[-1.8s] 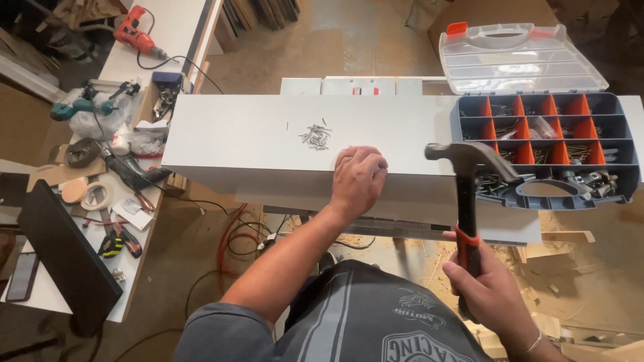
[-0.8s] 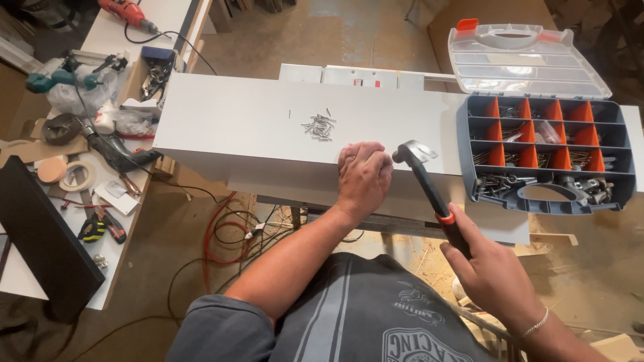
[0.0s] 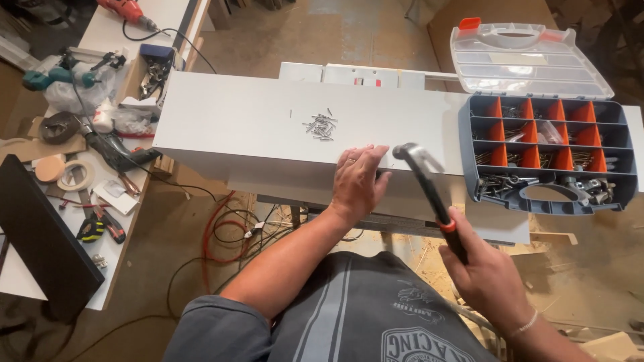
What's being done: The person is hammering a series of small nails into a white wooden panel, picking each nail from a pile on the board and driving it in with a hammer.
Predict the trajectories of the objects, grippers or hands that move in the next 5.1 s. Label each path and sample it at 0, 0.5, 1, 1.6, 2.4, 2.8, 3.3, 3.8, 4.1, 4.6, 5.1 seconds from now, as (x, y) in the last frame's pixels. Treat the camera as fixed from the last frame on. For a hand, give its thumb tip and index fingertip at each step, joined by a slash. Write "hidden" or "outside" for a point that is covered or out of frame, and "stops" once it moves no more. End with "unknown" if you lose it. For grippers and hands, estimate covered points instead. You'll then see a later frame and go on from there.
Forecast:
claw hammer with black and red handle: (438, 206) (434, 202) (425, 207) (437, 209) (397, 202) (370, 196) (366, 212) (350, 176) (334, 172) (299, 184) (313, 173)
small steel nail: hidden hidden hidden hidden hidden hidden hidden (281, 192) (284, 197) (261, 184) (240, 173)
left hand: (387, 174)/(386, 151) (385, 175)/(383, 150) (384, 176)/(383, 151) (382, 184)/(372, 184) (302, 132)/(306, 139) (280, 126)/(283, 138) (293, 189)/(285, 186) (282, 197)/(278, 204) (261, 191)/(260, 203) (275, 209)/(278, 206) (238, 176)/(240, 172)
right hand: (444, 251)/(448, 210) (442, 242)/(447, 206) (436, 243)/(440, 208) (439, 258)/(449, 218) (394, 247)/(407, 211) (346, 235)/(366, 206) (332, 239)/(341, 230) (313, 212)/(314, 204) (302, 208)/(309, 200) (293, 211)/(297, 205) (290, 213)/(295, 203)

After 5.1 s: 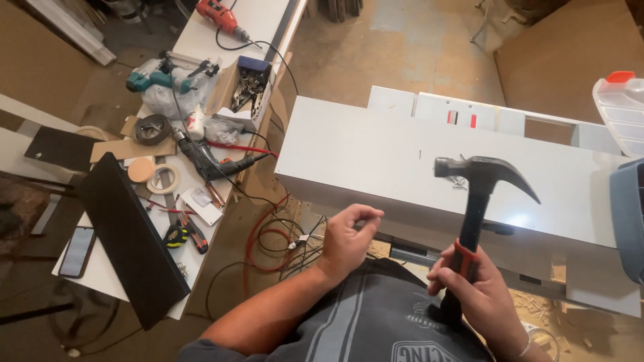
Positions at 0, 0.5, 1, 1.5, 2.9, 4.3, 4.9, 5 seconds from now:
claw hammer with black and red handle: (471, 231) (446, 218) (417, 215) (408, 209) (410, 199) (419, 210) (423, 215) (457, 206)
small steel nail: (381, 217) (363, 190) (361, 187) (359, 186) (359, 184) hidden hidden hidden
left hand: (378, 220)/(381, 216) (362, 191)/(364, 188) (359, 189)/(361, 189) (360, 190)/(358, 192) (359, 195)/(353, 177) (361, 197)/(346, 171) (360, 199)/(353, 178) (367, 201)/(363, 184)
right hand: (440, 270)/(442, 259) (441, 276)/(434, 251) (454, 267)/(441, 218) (454, 263)/(430, 216) (459, 259)/(432, 206) (456, 264)/(439, 221) (460, 269)/(448, 226) (475, 269)/(480, 221)

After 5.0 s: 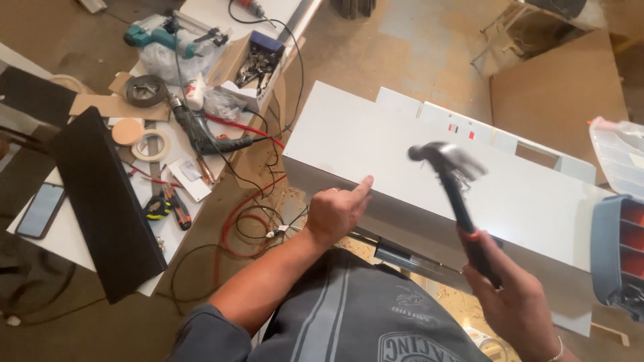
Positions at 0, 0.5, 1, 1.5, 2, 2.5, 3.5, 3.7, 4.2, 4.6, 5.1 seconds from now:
claw hammer with black and red handle: (461, 213) (568, 237) (544, 255) (545, 253) (543, 254) (558, 257) (534, 240) (504, 242) (503, 257) (607, 287) (618, 266)
small steel nail: (426, 161) (426, 161) (426, 161) (426, 163) (425, 164) (440, 199) (483, 300) (458, 298) (448, 252) (440, 219) (447, 216)
left hand: (371, 196)/(370, 179) (439, 191)/(438, 192) (431, 179)/(438, 178) (451, 168)/(451, 164) (424, 166)/(426, 163) (455, 184)/(455, 185) (493, 304)/(491, 302) (466, 298)/(467, 299) (431, 247)/(436, 253) (439, 221)/(440, 221) (445, 218)/(446, 218)
right hand: (469, 276)/(482, 230) (531, 290)/(557, 253) (528, 309)/(557, 274) (531, 307)/(562, 273) (535, 309)/(557, 270) (540, 310)/(558, 271) (478, 295)/(483, 286) (455, 294)/(459, 284) (458, 310)/(463, 291) (527, 322)/(538, 303) (564, 317)/(565, 285)

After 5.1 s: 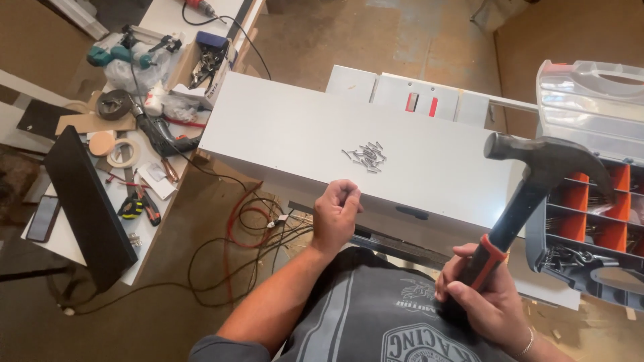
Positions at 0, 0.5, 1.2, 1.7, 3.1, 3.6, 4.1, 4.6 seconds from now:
claw hammer with black and red handle: (508, 226) (499, 202) (401, 179) (427, 184) (379, 181) (390, 183) (376, 193) (373, 188)
small steel nail: (357, 190) (358, 191) (353, 194) (322, 184) (310, 192) (319, 184) (328, 179) (325, 179)
left hand: (355, 192)/(358, 192) (356, 192)/(358, 191) (346, 193)/(351, 189) (320, 184)/(325, 185) (307, 197)/(313, 202) (318, 185)/(322, 185) (325, 181)/(329, 179) (323, 181)/(325, 179)
right hand: (453, 285)/(455, 251) (455, 252)/(459, 238) (402, 210)/(407, 197) (434, 239)/(429, 215) (410, 225)/(398, 180) (407, 232)/(397, 209) (413, 236)/(394, 188) (419, 229)/(388, 190)

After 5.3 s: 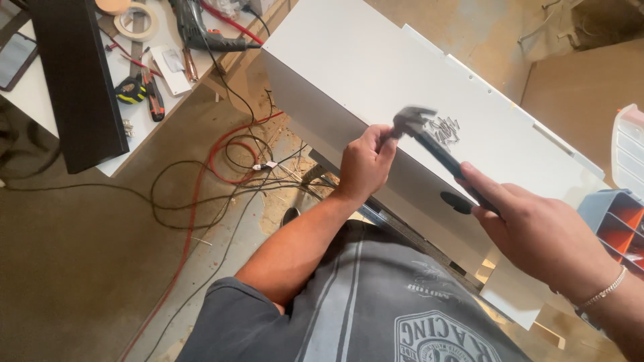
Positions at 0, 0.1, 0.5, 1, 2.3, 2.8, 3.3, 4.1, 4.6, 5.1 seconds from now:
claw hammer with black and red handle: (451, 165) (451, 162) (462, 152) (451, 163) (455, 150) (459, 154) (455, 167) (451, 176) (540, 200) (523, 224)
left hand: (392, 139)/(394, 137) (391, 140)/(394, 140) (398, 145)/(397, 135) (398, 138)/(389, 122) (408, 149)/(384, 120) (412, 158)/(387, 118) (416, 165)/(388, 117) (417, 166)/(391, 116) (377, 129)/(366, 110) (444, 108)/(434, 117)
right hand: (488, 217)/(470, 169) (489, 216)/(470, 168) (496, 216)/(484, 164) (488, 212)/(467, 165) (497, 204)/(469, 157) (501, 207)/(479, 164) (484, 220)/(476, 178) (479, 227)/(470, 184) (523, 261)/(552, 216) (503, 273)/(531, 239)

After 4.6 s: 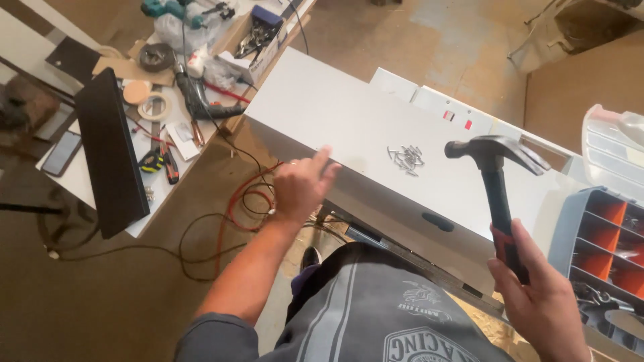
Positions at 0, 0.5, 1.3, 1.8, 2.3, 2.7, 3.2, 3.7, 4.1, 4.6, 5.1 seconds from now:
claw hammer with black and red handle: (499, 208) (499, 233) (493, 248) (502, 235) (499, 237) (511, 235) (527, 237) (506, 239) (513, 240) (506, 198) (479, 200)
pile of small nails: (406, 159) (406, 159) (410, 156) (373, 131) (365, 133) stops
small steel nail: hidden hidden hidden hidden hidden hidden hidden (395, 274) (406, 199) (411, 197) (412, 195)
left hand: (338, 164)/(329, 149) (399, 137)/(392, 146) (422, 212)/(419, 158) (399, 163)/(396, 126) (389, 143)/(391, 154) (391, 145)/(392, 158) (383, 255)/(386, 262) (386, 269)/(392, 276) (403, 201)/(406, 198) (409, 199)/(410, 198) (409, 199)/(412, 201)
right hand: (495, 270)/(514, 221) (488, 285)/(511, 248) (483, 298)/(505, 261) (482, 276)/(512, 246) (466, 272)/(504, 247) (479, 274)/(518, 244) (504, 280)/(533, 244) (493, 286)/(517, 245) (498, 291)/(526, 246) (548, 259)/(531, 198) (537, 240)/(495, 199)

